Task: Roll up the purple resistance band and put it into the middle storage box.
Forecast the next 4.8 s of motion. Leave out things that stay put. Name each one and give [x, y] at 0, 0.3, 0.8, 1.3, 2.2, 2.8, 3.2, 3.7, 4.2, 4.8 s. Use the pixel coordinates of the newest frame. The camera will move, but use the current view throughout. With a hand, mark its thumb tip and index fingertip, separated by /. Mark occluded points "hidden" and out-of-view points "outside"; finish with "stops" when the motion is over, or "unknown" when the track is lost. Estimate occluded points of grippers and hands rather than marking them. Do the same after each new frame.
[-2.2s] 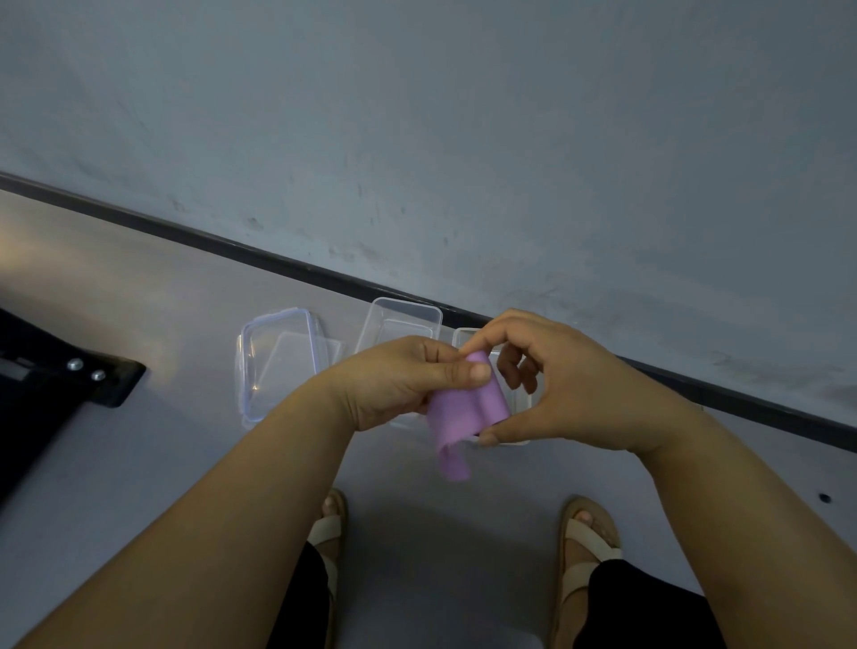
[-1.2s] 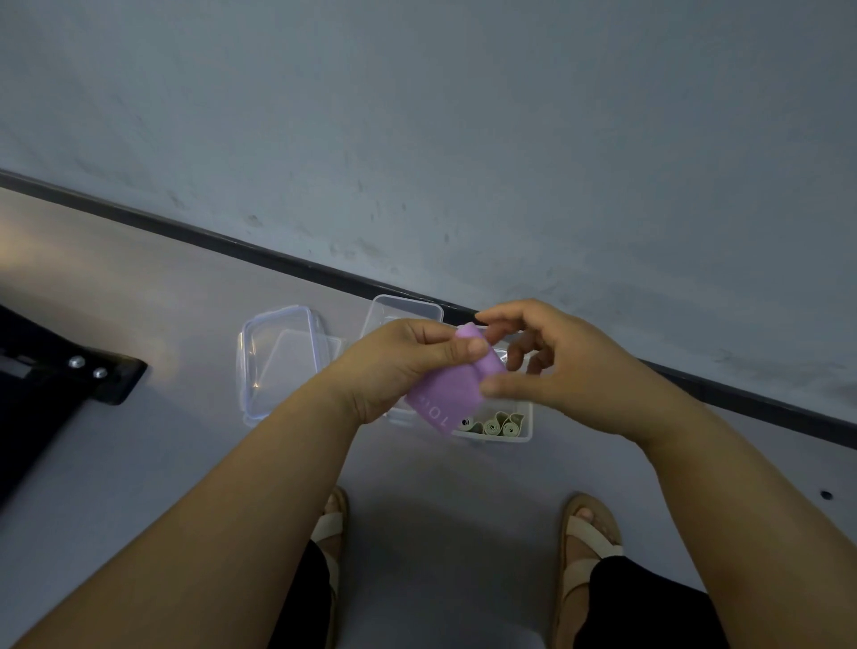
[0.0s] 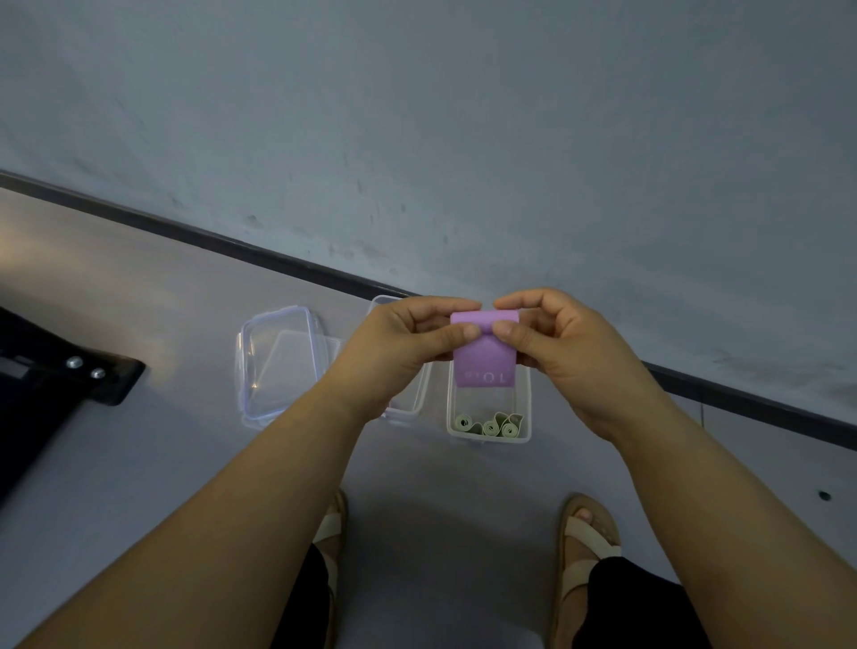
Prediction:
purple resistance band: [485, 349] [484, 356] [487, 355] [484, 350] [485, 338] [469, 328] [477, 355] [484, 357] [482, 362] [439, 357]
left hand: [473, 328]/[481, 305] [472, 335]/[481, 304] [475, 327]/[484, 318] [475, 333]/[480, 307] [472, 330]/[477, 317] [467, 319]/[469, 315] [477, 349]/[478, 328] [473, 333]/[490, 339] [481, 340]/[488, 339] [443, 350]/[452, 336]
right hand: [495, 317]/[495, 302] [497, 308]/[486, 317] [493, 324]/[488, 309] [494, 319]/[489, 310] [495, 325]/[491, 315] [462, 358]/[483, 326] [458, 402]/[458, 313] [464, 394]/[476, 326] [462, 397]/[477, 335] [434, 369]/[445, 335]

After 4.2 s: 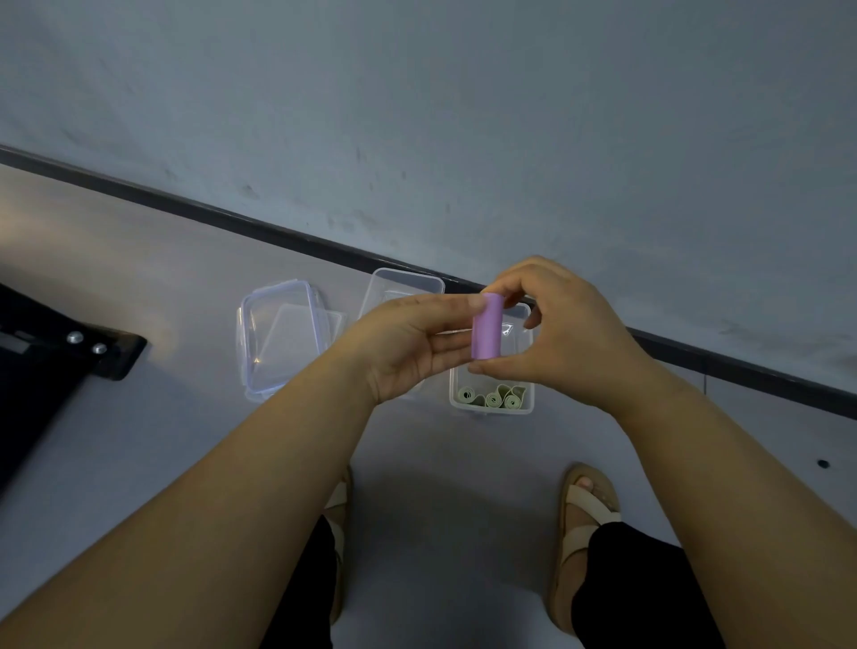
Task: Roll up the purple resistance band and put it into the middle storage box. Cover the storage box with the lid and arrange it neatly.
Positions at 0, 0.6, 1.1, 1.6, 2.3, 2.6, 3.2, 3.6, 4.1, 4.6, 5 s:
purple resistance band: [487, 327] [447, 323] [397, 328] [401, 356] [399, 376] stops
clear lid with blue rim and latches: [281, 337] [281, 337] [281, 337] [281, 337] [281, 337] [281, 337] [281, 337] [281, 337] [198, 325] [169, 330] [234, 309]
left hand: [486, 305]/[493, 305] [447, 318]/[456, 303] [400, 322]/[409, 314] [362, 352]/[366, 344] [341, 360]/[345, 351] [342, 359]/[345, 351] [342, 358]/[345, 352] [326, 351]/[330, 349] [256, 372]/[241, 367] [240, 376]/[226, 374] [256, 337]/[259, 343]
right hand: [467, 364]/[482, 301] [438, 336]/[449, 302] [401, 321]/[400, 310] [395, 359]/[404, 352] [402, 377]/[401, 377] [406, 373]/[400, 377] [403, 372]/[398, 373] [375, 332]/[374, 334] [298, 341]/[307, 342] [294, 344]/[300, 340] [335, 341]/[346, 332]

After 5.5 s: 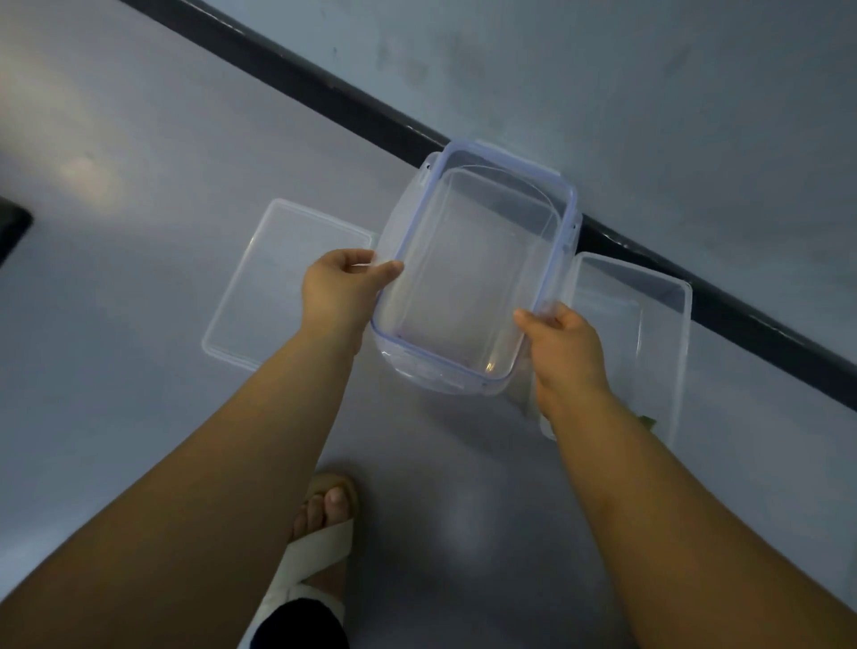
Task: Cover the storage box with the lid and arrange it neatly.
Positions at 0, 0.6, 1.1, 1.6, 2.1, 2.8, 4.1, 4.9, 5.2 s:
clear lid with blue rim and latches: [475, 265] [472, 278] [473, 277] [472, 278] [471, 278] [468, 279] [464, 297] [475, 279] [476, 279]
left hand: [398, 261]/[376, 256] [401, 277]/[377, 270] [404, 271]/[384, 250] [406, 276]/[392, 266] [412, 248]/[403, 239] [426, 225]/[416, 229] [426, 236]/[417, 228] [393, 301]/[386, 284] [391, 300]/[384, 281]
right hand: [515, 309]/[525, 304] [513, 322]/[556, 310] [519, 321]/[531, 319] [500, 328]/[523, 320] [538, 285]/[545, 291] [530, 268]/[531, 273] [498, 208]/[507, 182] [432, 384]/[457, 319] [433, 379]/[458, 318]

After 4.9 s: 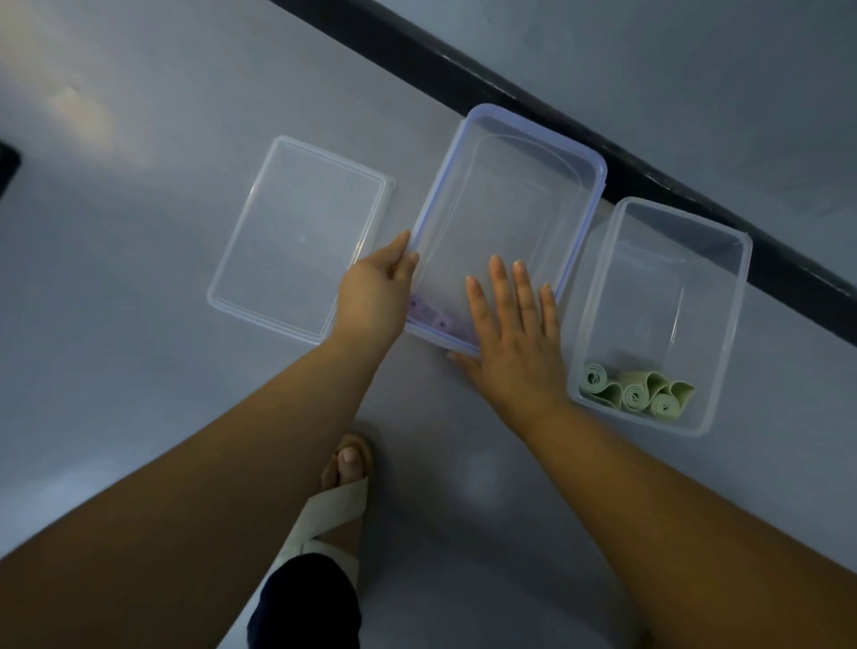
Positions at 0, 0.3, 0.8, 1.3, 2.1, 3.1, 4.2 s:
plain clear flat lid: [303, 238] [303, 238] [303, 238] [280, 238] [545, 215] [742, 332] [745, 332]
left hand: [410, 252]/[402, 233] [408, 251]/[400, 230] [400, 228]/[389, 207] [228, 278]/[213, 259] [403, 233]/[398, 235] [597, 326]/[575, 304] [614, 251]/[596, 239]
right hand: [451, 344]/[480, 273] [452, 338]/[481, 273] [442, 309]/[474, 252] [313, 287]/[328, 295] [565, 295]/[612, 245] [725, 365]/[728, 349] [769, 240]/[740, 288]

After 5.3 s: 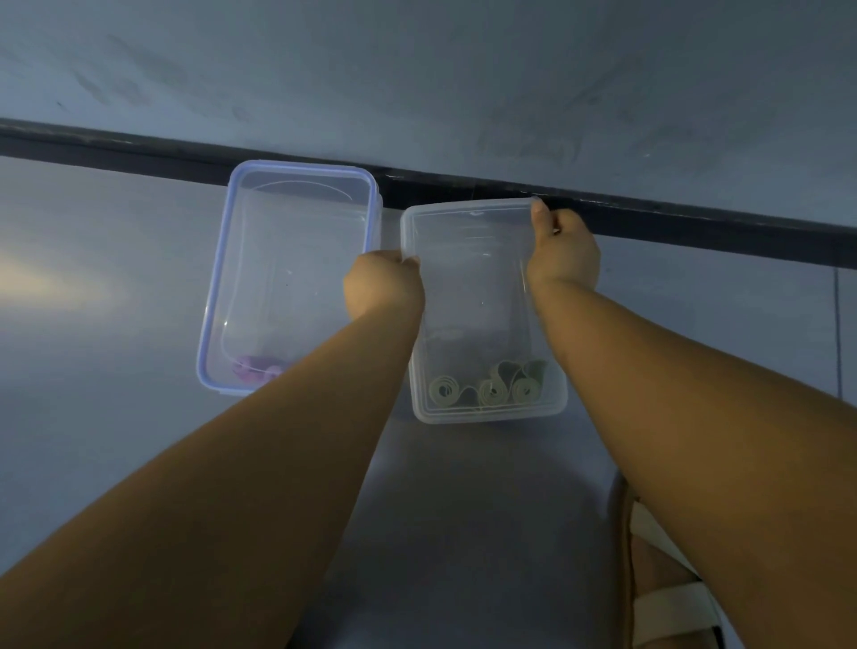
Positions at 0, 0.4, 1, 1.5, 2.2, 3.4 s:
plain clear flat lid: [482, 310] [479, 307] [480, 306] [480, 305] [482, 305] [473, 288]
clear storage box with green band rolls: [482, 317] [478, 314] [479, 315] [480, 314] [482, 314] [474, 297]
left hand: [407, 258]/[406, 264] [400, 284]/[408, 308] [410, 333]/[413, 340] [408, 332]/[409, 327] [434, 403]/[436, 417] [400, 382]/[403, 387]
right hand: [544, 198]/[537, 231] [570, 277]/[566, 297] [555, 335]/[561, 360] [415, 294]/[416, 243] [544, 345]/[562, 333] [522, 333]/[538, 335]

